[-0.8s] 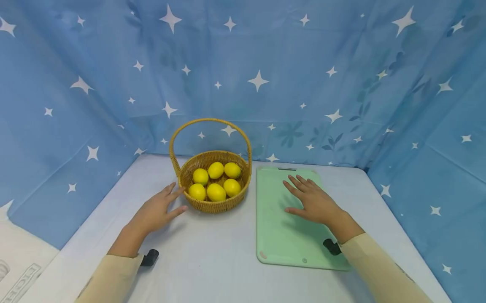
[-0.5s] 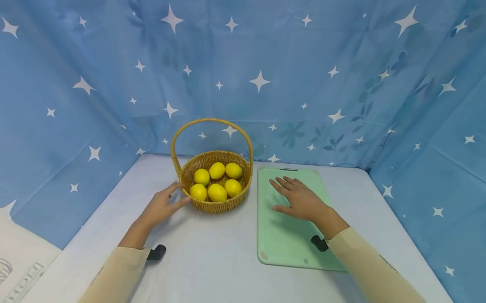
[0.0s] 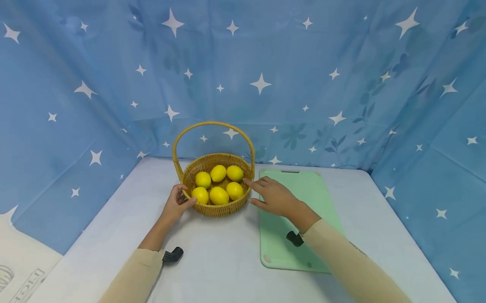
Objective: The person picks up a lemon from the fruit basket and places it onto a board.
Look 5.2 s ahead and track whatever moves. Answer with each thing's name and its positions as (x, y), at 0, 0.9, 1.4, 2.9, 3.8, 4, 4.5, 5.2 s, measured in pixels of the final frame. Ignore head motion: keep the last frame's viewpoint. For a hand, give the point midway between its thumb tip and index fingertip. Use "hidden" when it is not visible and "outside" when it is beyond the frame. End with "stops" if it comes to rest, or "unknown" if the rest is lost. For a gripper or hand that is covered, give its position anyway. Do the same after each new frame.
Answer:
yellow lemon: (235, 190) (232, 189) (232, 190) (232, 183) (255, 183) (261, 183) (273, 184) (276, 180)
right hand: (250, 192) (231, 188) (231, 188) (237, 182) (259, 183) (265, 185) (276, 185) (280, 180)

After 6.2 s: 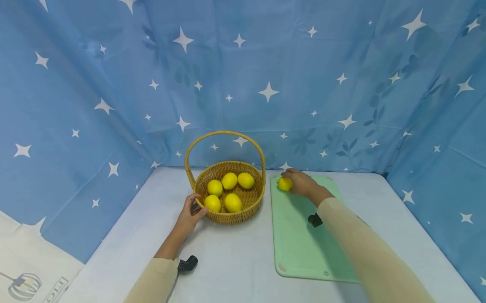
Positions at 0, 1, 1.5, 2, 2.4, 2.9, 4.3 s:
yellow lemon: (233, 203) (233, 203) (233, 203) (232, 202) (229, 202) (231, 204) (248, 191)
right hand: (290, 183) (267, 193) (241, 197) (237, 201) (231, 203) (232, 202) (251, 192)

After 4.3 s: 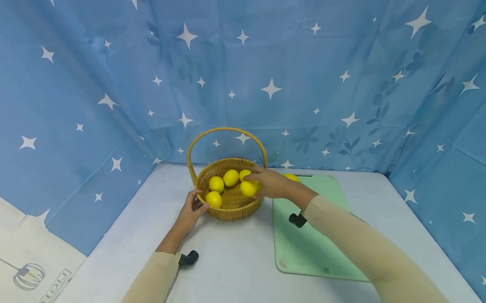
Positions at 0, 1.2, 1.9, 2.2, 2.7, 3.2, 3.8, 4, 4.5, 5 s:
yellow lemon: (249, 188) (287, 185) (304, 187) (310, 190) (323, 188) (319, 184) (318, 181) (319, 180) (322, 184) (323, 183)
right hand: (252, 189) (289, 187) (306, 189) (314, 191) (327, 190) (324, 185) stops

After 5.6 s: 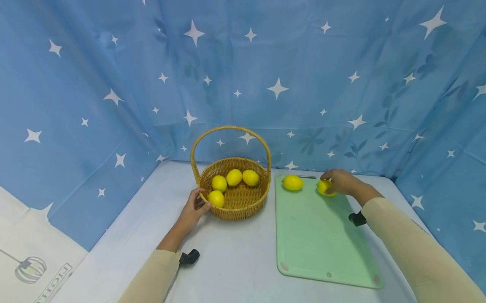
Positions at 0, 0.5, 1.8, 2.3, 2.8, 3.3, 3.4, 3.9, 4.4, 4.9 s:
right hand: (327, 187) (326, 186) (285, 193) (265, 193) (245, 197) (231, 192) (225, 192) (220, 191) stops

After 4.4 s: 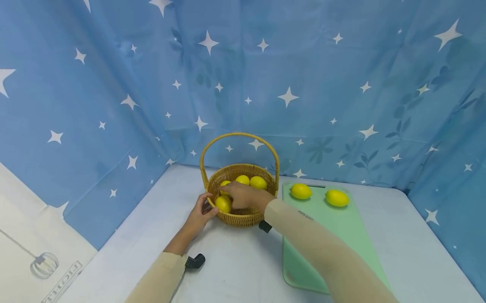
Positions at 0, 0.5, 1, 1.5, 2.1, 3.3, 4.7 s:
yellow lemon: (223, 204) (223, 204) (226, 205) (228, 205) (236, 207) (246, 196) (271, 197)
right hand: (229, 198) (226, 197) (226, 201) (229, 204) (236, 206) (247, 196) (273, 196)

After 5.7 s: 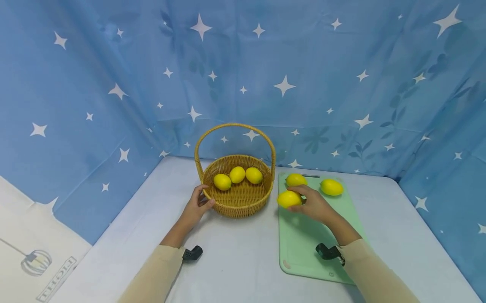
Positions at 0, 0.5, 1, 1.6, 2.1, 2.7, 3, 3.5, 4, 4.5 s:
yellow lemon: (289, 199) (296, 204) (299, 207) (302, 211) stops
right hand: (291, 199) (298, 203) (301, 206) (303, 210) (304, 210) (302, 208) (293, 200) (269, 190) (246, 192) (231, 188)

